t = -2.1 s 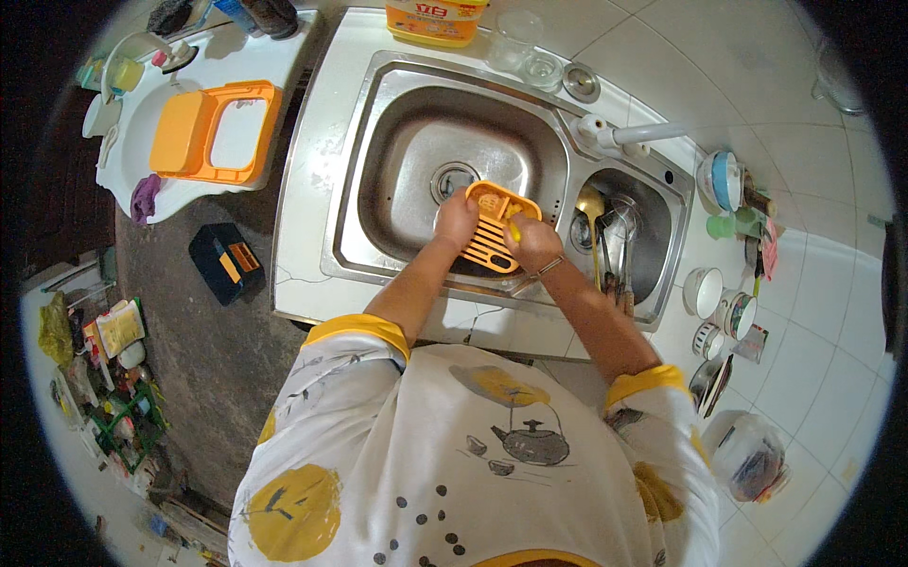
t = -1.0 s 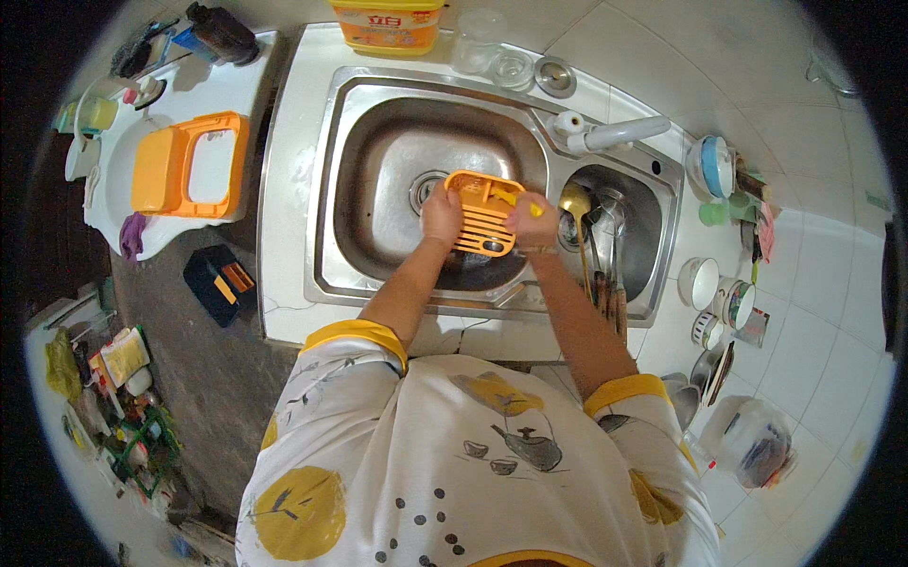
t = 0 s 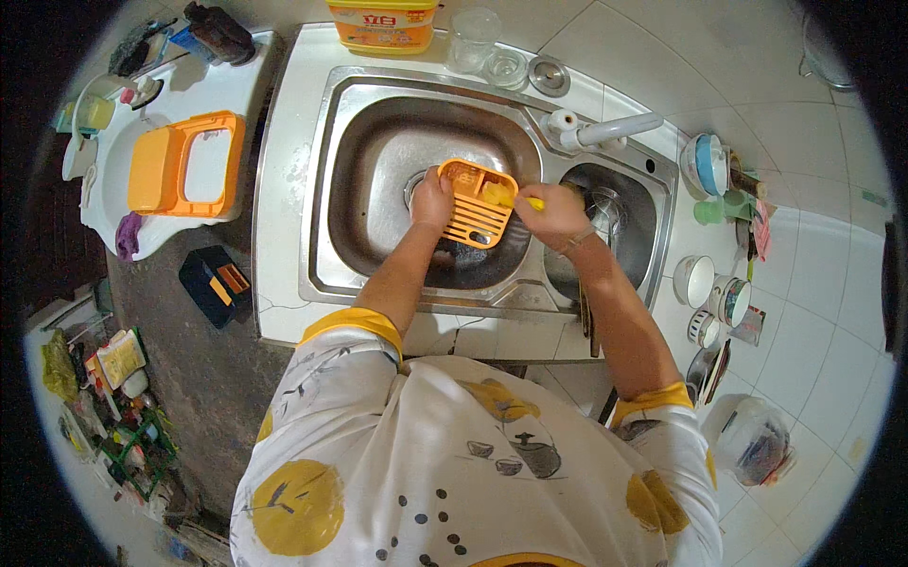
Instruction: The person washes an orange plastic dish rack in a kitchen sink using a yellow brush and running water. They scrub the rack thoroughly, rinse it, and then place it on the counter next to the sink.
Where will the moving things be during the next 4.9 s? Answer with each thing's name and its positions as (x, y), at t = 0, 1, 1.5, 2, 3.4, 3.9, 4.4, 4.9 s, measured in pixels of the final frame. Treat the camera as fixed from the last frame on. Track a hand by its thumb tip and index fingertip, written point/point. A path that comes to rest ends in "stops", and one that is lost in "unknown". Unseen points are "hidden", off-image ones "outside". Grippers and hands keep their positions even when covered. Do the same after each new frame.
yellow long-handled sponge brush: (515, 200) (515, 192) (494, 202) (498, 207) (511, 190) (504, 188) (539, 198) (525, 199)
right hand: (512, 198)/(516, 198) (520, 188)/(521, 192) (489, 203)/(495, 194) (497, 212)/(499, 206) (504, 185)/(506, 182) (492, 186)/(496, 182) (554, 208)/(568, 197) (534, 206)/(546, 200)

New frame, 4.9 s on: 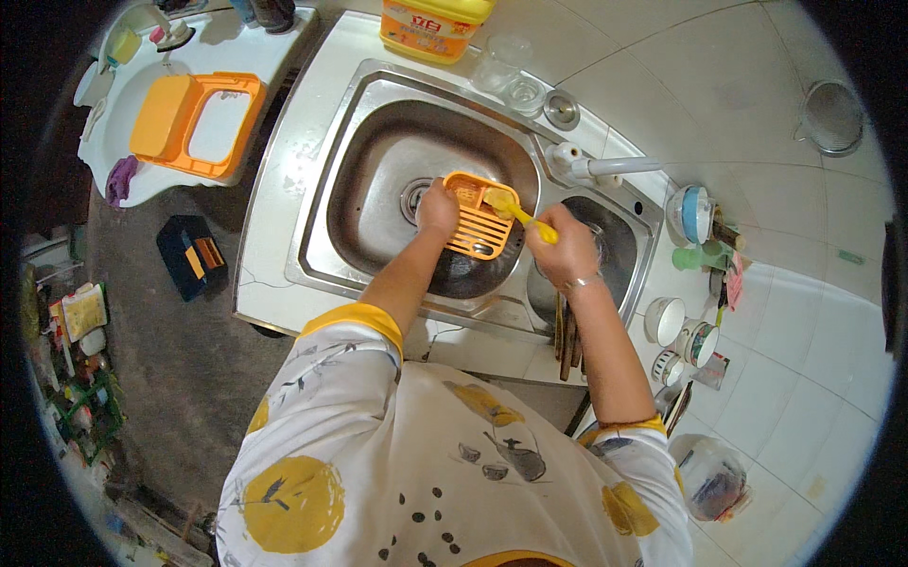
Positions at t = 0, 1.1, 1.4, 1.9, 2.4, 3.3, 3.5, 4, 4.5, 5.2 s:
orange slotted plastic utensil rack: (478, 217) (474, 218) (478, 219) (481, 222) (474, 222) (483, 232) (482, 232) (491, 245) (477, 249) (477, 249)
yellow long-handled sponge brush: (522, 217) (492, 222) (525, 226) (498, 195) (496, 197) (505, 203) (511, 210) (521, 222) (501, 233) (537, 222)
left hand: (449, 190)/(445, 187) (450, 192)/(447, 185) (450, 191)/(445, 189) (457, 188)/(452, 180) (450, 189)/(443, 187) (456, 204)/(458, 189) (459, 207)/(457, 189) (480, 220)/(477, 184) (483, 238)/(488, 226) (531, 229)/(537, 214)
right hand: (530, 225)/(542, 222) (488, 220)/(497, 214) (528, 234)/(532, 231) (505, 196)/(512, 192) (504, 200)/(505, 199) (510, 197)/(510, 198) (520, 205)/(517, 204) (549, 221)/(544, 219) (525, 236)/(526, 231) (587, 235)/(588, 224)

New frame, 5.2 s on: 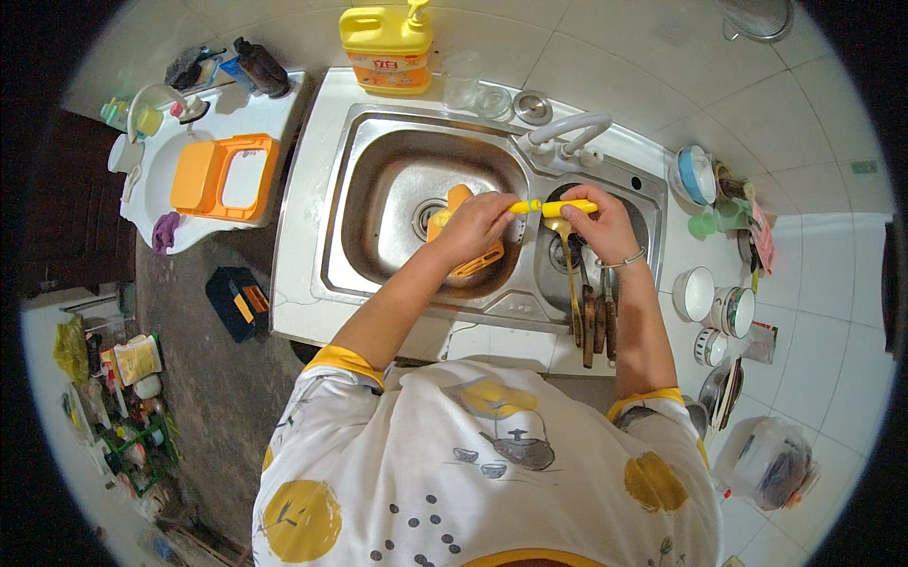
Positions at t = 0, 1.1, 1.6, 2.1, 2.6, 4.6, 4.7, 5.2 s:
yellow long-handled sponge brush: (516, 208) (531, 222) (515, 216) (495, 205) (488, 214) (465, 238) (470, 242) (495, 263)
left hand: (513, 217)/(517, 203) (536, 232)/(540, 219) (517, 228)/(519, 214) (498, 215)/(502, 202) (487, 224)/(493, 208) (463, 260)/(475, 231) (472, 261)/(481, 231) (492, 281)/(502, 249)
right hand: (564, 209)/(565, 200) (592, 233)/(591, 219) (589, 221)/(587, 201) (580, 208)/(576, 200) (579, 214)/(571, 195) (592, 257)/(590, 245) (600, 267)/(597, 245) (598, 308)/(601, 274)

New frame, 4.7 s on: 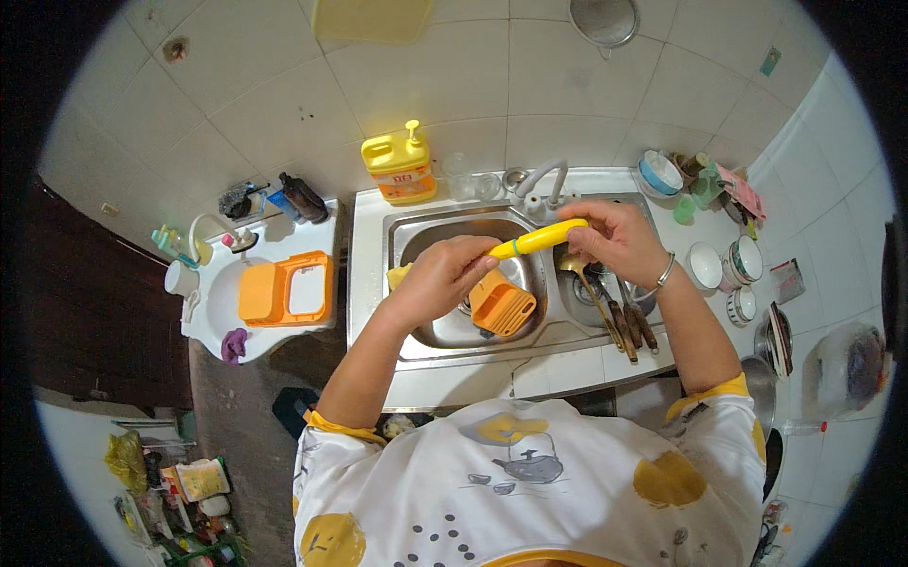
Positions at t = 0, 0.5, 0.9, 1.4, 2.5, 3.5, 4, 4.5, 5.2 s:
yellow long-handled sponge brush: (492, 252) (511, 261) (519, 267) (512, 288) (512, 279) (509, 271) (501, 269) (491, 269) (449, 250)
left hand: (497, 262)/(498, 248) (514, 272)/(515, 256) (522, 277)/(526, 262) (520, 297)/(526, 282) (523, 293)/(525, 273) (520, 281)/(522, 263) (513, 277)/(515, 263) (503, 275)/(509, 262) (398, 209)/(425, 225)
right hand: (571, 235)/(567, 227) (583, 261)/(578, 243) (578, 276)/(588, 271) (572, 303)/(563, 275) (567, 287)/(564, 260) (578, 258)/(580, 251) (566, 268)/(565, 251) (546, 285)/(554, 268) (486, 280)/(509, 271)

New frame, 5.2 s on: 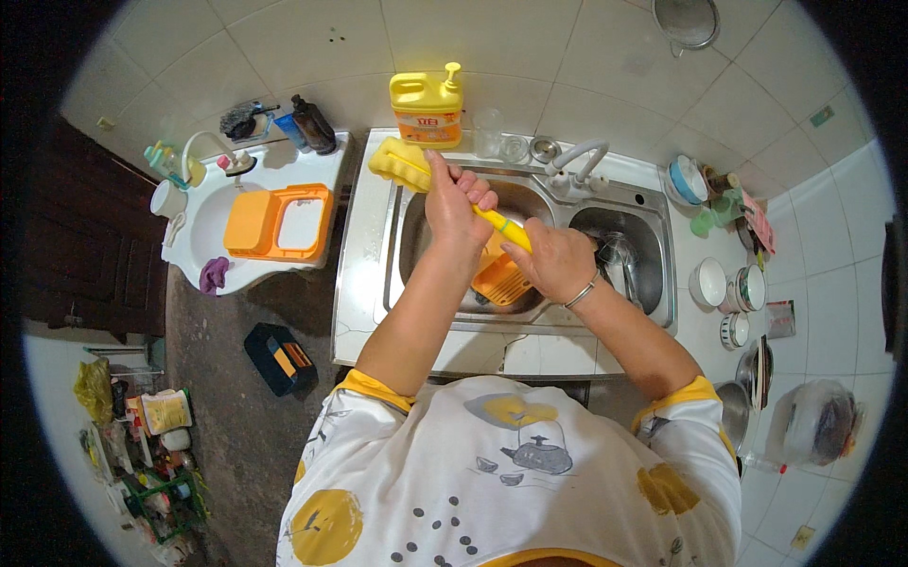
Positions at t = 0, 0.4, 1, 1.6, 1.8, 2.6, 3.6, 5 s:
orange slotted plastic utensil rack: (501, 272) (501, 272) (501, 272) (501, 272) (507, 264) (488, 234) (471, 247) (493, 272)
yellow long-handled sponge brush: (475, 207) (478, 203) (477, 202) (492, 229) (527, 219) (547, 218) (533, 204) (498, 247)
left hand: (427, 152)/(455, 175) (447, 144)/(468, 167) (476, 165)/(491, 188) (487, 191)/(506, 208) (498, 238)/(496, 229) (478, 264)/(484, 261) (429, 248)/(450, 243) (469, 247)/(485, 244)
right hand: (508, 248)/(535, 243) (506, 242)/(512, 266) (502, 253)/(506, 257) (517, 255)/(519, 281) (545, 255)/(546, 271) (574, 249)/(570, 243) (512, 256)/(520, 252) (497, 255)/(495, 245)

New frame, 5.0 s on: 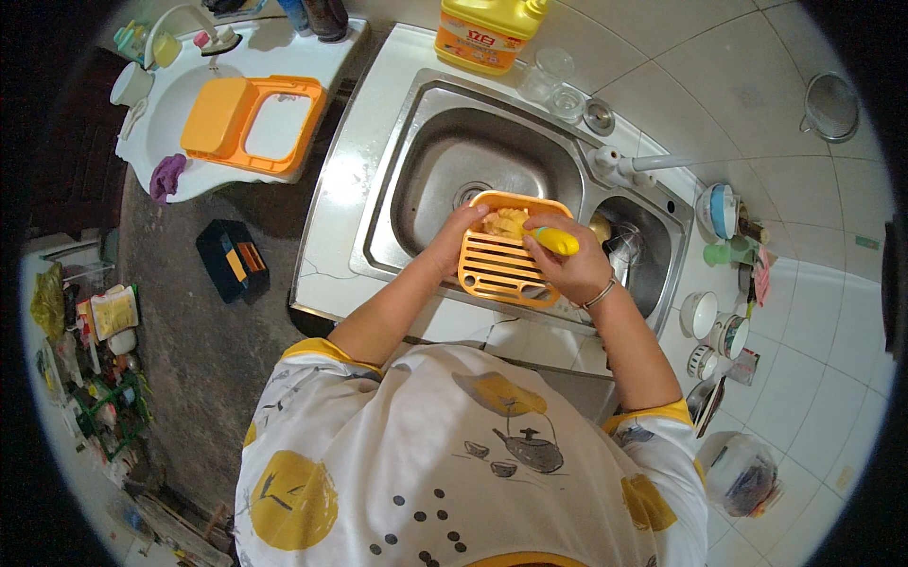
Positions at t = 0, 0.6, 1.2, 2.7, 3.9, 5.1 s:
yellow long-handled sponge brush: (533, 232) (533, 235) (537, 227) (540, 235) (538, 225) (570, 228)
right hand: (529, 242)/(530, 227) (519, 240)/(519, 224) (521, 228)/(521, 217) (524, 240)/(528, 225) (518, 231)/(519, 218) (563, 234)/(555, 223)

